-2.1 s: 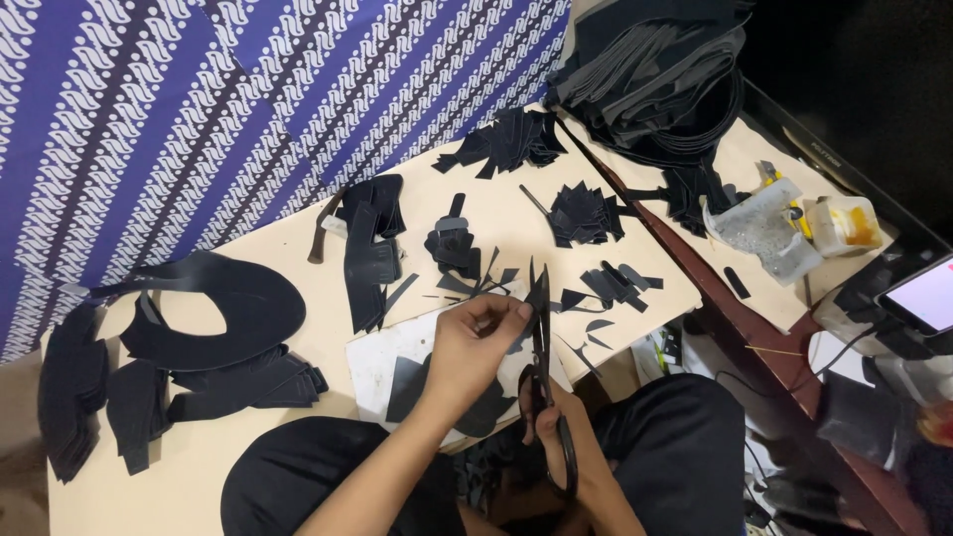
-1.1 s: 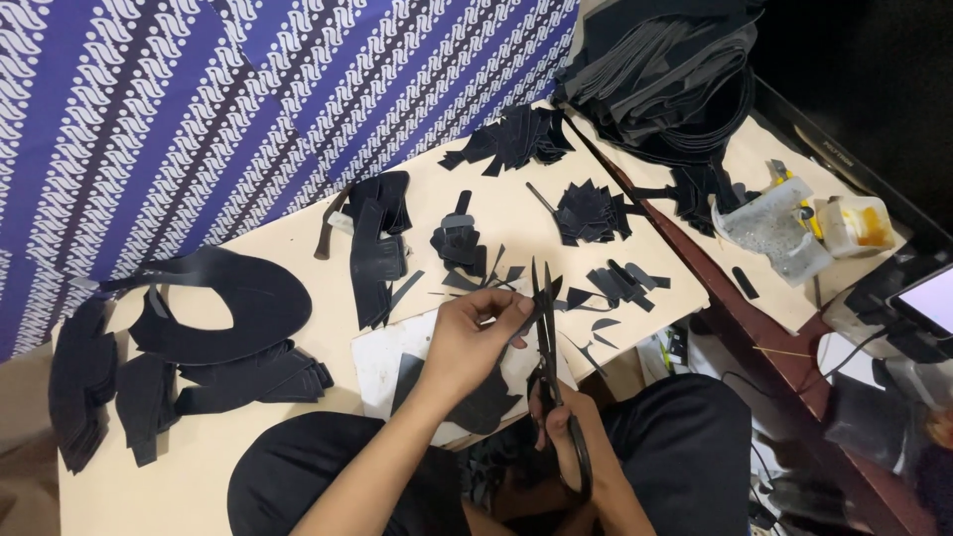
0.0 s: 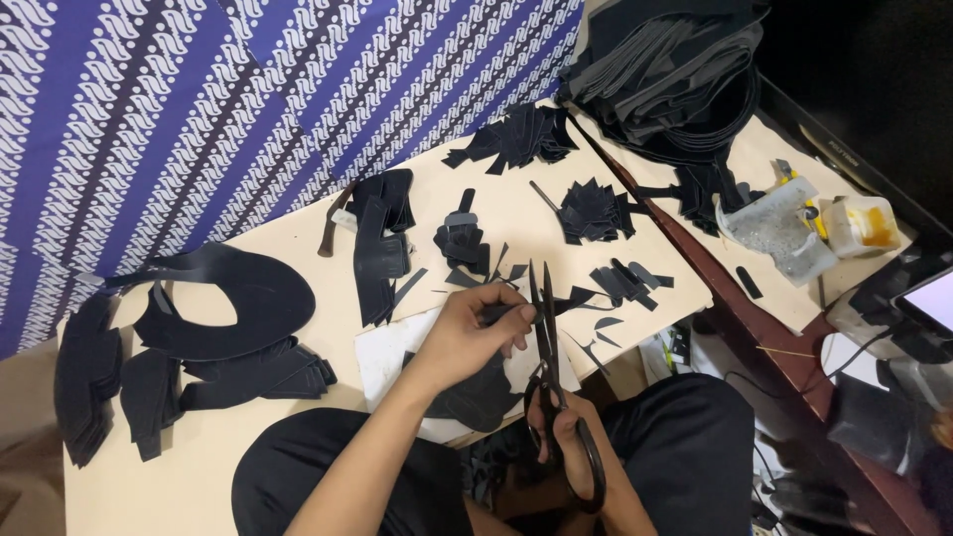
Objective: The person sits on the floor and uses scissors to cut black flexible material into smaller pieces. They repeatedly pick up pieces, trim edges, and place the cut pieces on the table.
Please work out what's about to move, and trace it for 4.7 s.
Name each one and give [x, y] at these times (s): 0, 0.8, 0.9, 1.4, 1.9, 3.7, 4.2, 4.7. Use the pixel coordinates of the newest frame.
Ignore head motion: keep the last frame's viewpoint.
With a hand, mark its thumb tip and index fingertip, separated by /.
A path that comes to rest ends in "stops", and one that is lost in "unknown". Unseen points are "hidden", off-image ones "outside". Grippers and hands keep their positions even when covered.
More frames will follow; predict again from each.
large black scissors: [551, 375] [556, 379] [555, 379] [580, 368] [597, 361] [538, 387] stops
small black material piece: [503, 313] [496, 289] [495, 287] [453, 286] hidden hidden hidden hidden
oval black material piece with traced outline: hidden hidden hidden [483, 368] [483, 368] [484, 232] [527, 259] [530, 258]
left hand: [530, 311]/[526, 324] [522, 300]/[522, 308] [520, 300]/[521, 304] [465, 294]/[456, 300] [505, 321]/[481, 314] [478, 291]/[472, 245] [510, 322]/[512, 270] [514, 323]/[516, 272]
right hand: [565, 407]/[531, 428] [567, 405]/[549, 437] [565, 406]/[553, 437] [584, 376]/[571, 417] [605, 370]/[582, 414] [530, 418]/[513, 399] [540, 431]/[507, 404] [525, 419]/[521, 424]

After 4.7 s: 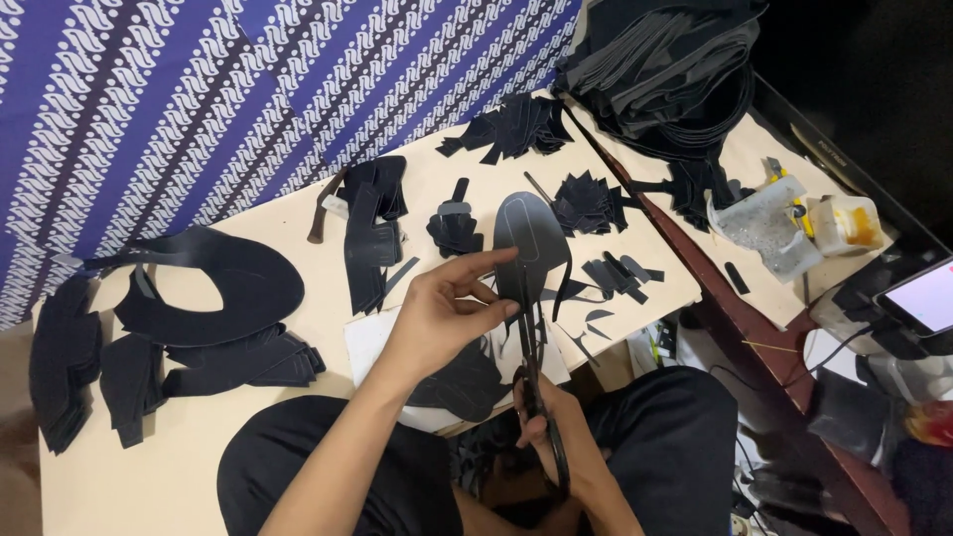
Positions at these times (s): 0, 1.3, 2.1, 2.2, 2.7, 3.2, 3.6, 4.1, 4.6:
oval black material piece with traced outline: [529, 243] [549, 264] [550, 262] [552, 268] [572, 302] [555, 316] [543, 320] [531, 316] [541, 299]
left hand: [512, 306]/[516, 255] [522, 307]/[522, 255] [520, 282]/[511, 291] [525, 287]/[514, 311] [533, 303]/[526, 318] [518, 288]/[516, 309] [513, 284]/[513, 307] [512, 280]/[507, 296] [517, 288]/[508, 272]
right hand: [520, 403]/[515, 409] [528, 407]/[517, 414] [518, 393]/[534, 426] [517, 396]/[529, 424] [548, 397]/[540, 415] [553, 411]/[528, 432] [550, 418]/[532, 441] [547, 412]/[536, 446] [541, 398]/[515, 424]

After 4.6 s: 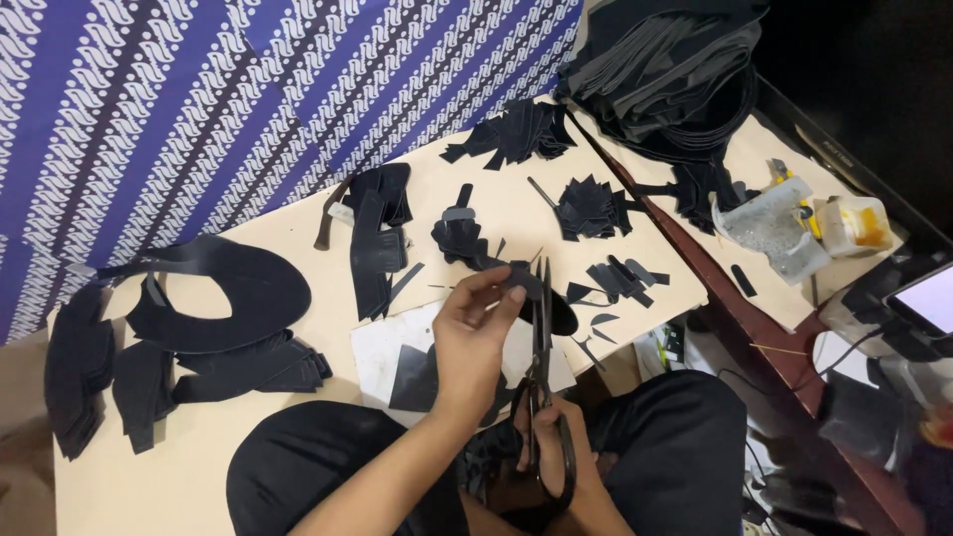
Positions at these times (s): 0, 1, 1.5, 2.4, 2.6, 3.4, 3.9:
oval black material piece with traced outline: [543, 304] [513, 291] [519, 294] [534, 294] [531, 300] [533, 320] [527, 310]
left hand: [519, 293]/[510, 277] [513, 293]/[507, 261] [513, 294]/[511, 256] [533, 315]/[534, 263] [522, 295]/[508, 275] [537, 307]/[527, 329] [529, 299]/[526, 315]
right hand: [544, 404]/[519, 429] [533, 405]/[520, 426] [531, 407]/[531, 434] [553, 409]/[540, 433] [533, 408]/[531, 430] [556, 414]/[515, 415] [560, 415]/[529, 431]

